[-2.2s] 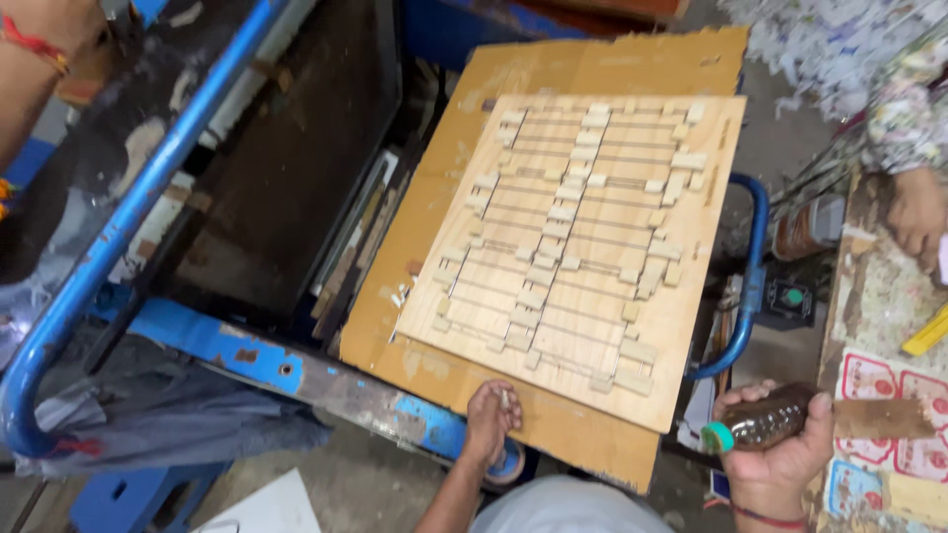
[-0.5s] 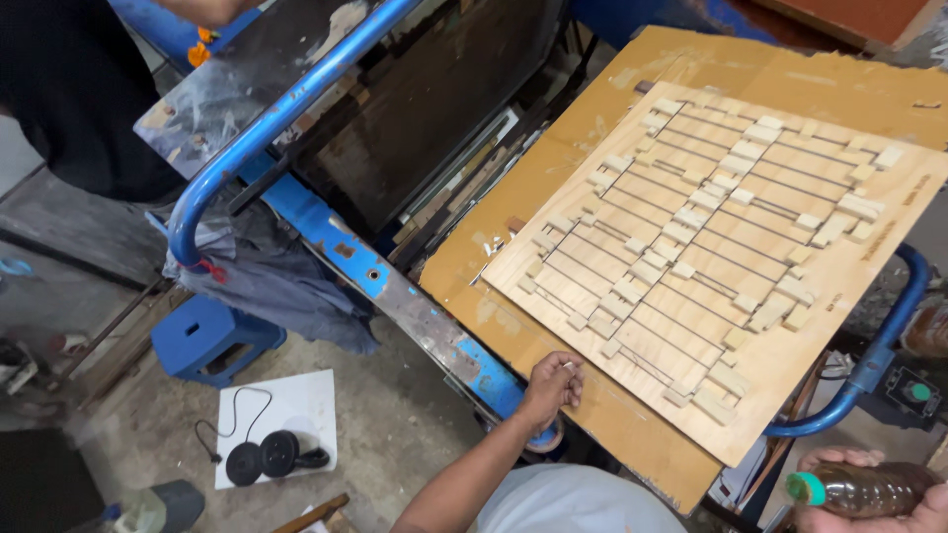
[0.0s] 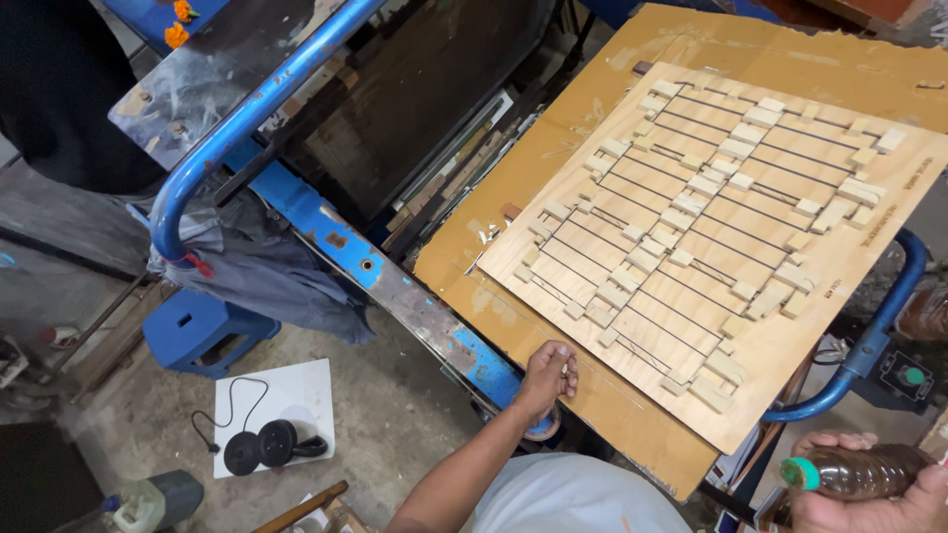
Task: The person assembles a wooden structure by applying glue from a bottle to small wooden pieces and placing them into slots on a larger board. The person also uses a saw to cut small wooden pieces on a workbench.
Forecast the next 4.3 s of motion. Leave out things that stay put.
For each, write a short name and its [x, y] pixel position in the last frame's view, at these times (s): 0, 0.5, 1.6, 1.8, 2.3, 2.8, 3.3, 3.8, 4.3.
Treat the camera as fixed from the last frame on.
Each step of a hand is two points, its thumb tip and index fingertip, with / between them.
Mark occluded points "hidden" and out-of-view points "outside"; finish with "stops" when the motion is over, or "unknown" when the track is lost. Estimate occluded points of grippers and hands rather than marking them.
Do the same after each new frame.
brown glue bottle with green cap: [859, 472] [850, 472] outside outside outside outside outside outside [813, 284]
small pale wooden piece: hidden hidden hidden hidden hidden hidden outside [808, 373] [675, 295]
left hand: [564, 349]/[572, 355] [560, 349]/[570, 349] [614, 346]/[622, 357] [644, 371]/[645, 388] [757, 461]/[765, 467] outside outside [804, 384]/[804, 365] [675, 304]/[676, 293]
right hand: [936, 483]/[879, 454] [929, 480]/[867, 462] outside outside outside outside outside outside [862, 270]/[836, 253]

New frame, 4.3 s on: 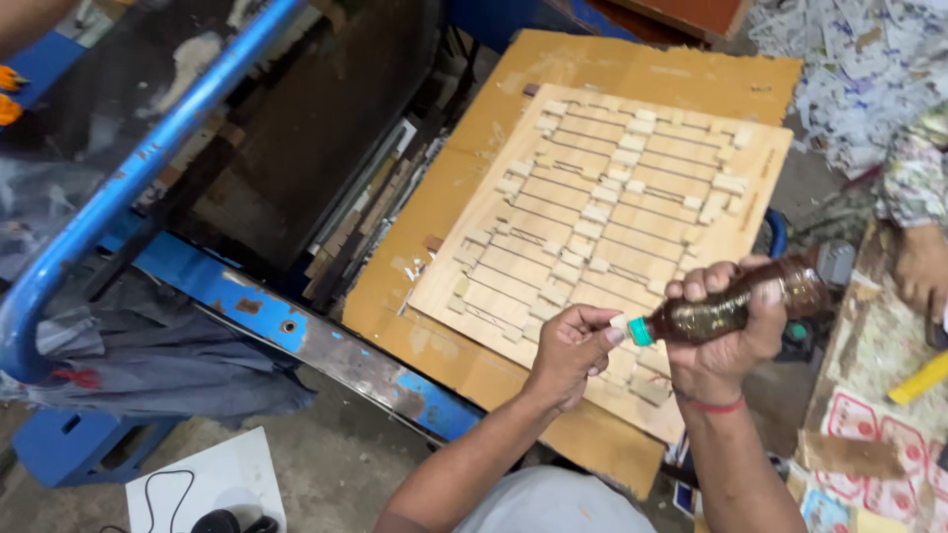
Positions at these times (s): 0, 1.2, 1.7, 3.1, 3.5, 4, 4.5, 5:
brown glue bottle with green cap: [733, 303] [734, 309] [750, 361] outside outside outside [760, 353] [748, 341]
small pale wooden piece: [618, 324] [522, 203] [522, 159] hidden hidden hidden hidden [539, 147]
small pale wooden piece: hidden hidden hidden hidden outside [774, 385] [644, 346] [546, 252]
left hand: [619, 334]/[618, 321] [522, 197]/[520, 189] [524, 152]/[517, 145] [938, 369]/outside outside [768, 386]/[775, 377] [648, 352]/[659, 344] [540, 259]/[544, 245]
right hand: [770, 287]/[746, 272] [737, 302]/[750, 288] [785, 342]/[777, 331] outside outside outside [756, 371]/[789, 339] [778, 346]/[763, 340]

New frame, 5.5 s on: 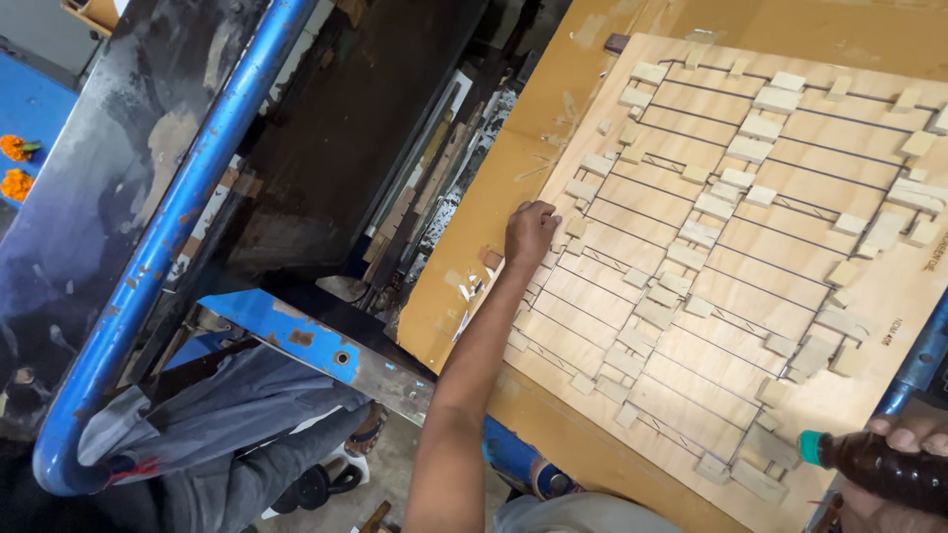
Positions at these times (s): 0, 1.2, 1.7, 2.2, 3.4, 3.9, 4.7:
brown glue bottle with green cap: [886, 468] outside outside outside [880, 478] outside outside
small pale wooden piece: hidden hidden outside outside [508, 312] [550, 345] [550, 345]
left hand: [557, 218]/[551, 211] outside outside outside [517, 306]/[508, 294] [578, 400]/[578, 375] outside
right hand: outside/[916, 468] outside outside outside [916, 471]/[915, 461] outside outside

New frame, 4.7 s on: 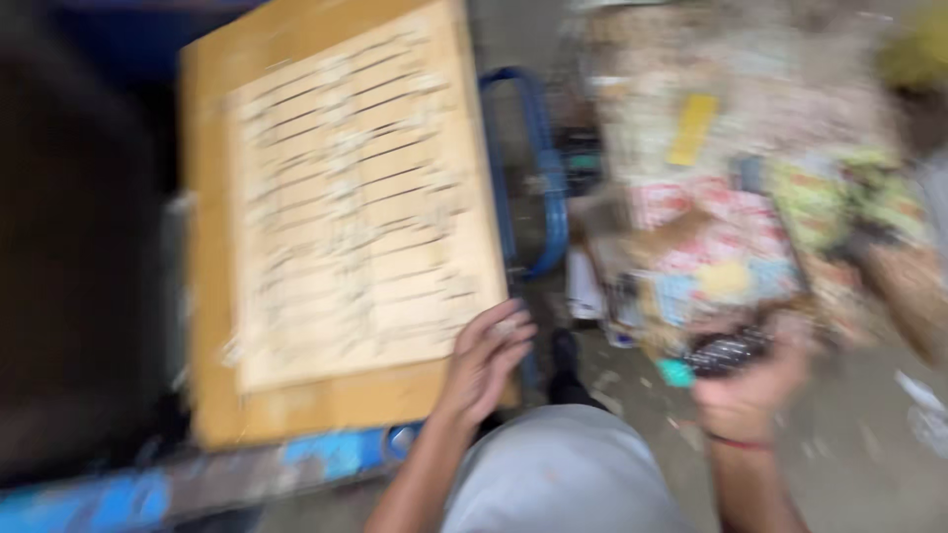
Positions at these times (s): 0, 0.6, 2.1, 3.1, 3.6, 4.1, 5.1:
brown glue bottle with green cap: [726, 354] [736, 375] [650, 279] [623, 303] [657, 269] [658, 258] [602, 246]
small pale wooden block: [431, 325] [431, 325] [431, 325] [431, 325] [431, 325] [424, 328] [415, 343]
left hand: [500, 327]/[511, 305] [562, 312]/[572, 292] [405, 400]/[398, 385] [397, 388]/[396, 380] [446, 330]/[413, 328] [437, 329]/[414, 325] [420, 354]/[415, 351]
right hand: [792, 318]/[751, 319] [797, 352]/[754, 350] [686, 244]/[655, 264] [658, 272]/[628, 284] [687, 240]/[656, 256] [683, 228]/[656, 238] [632, 212]/[603, 222]

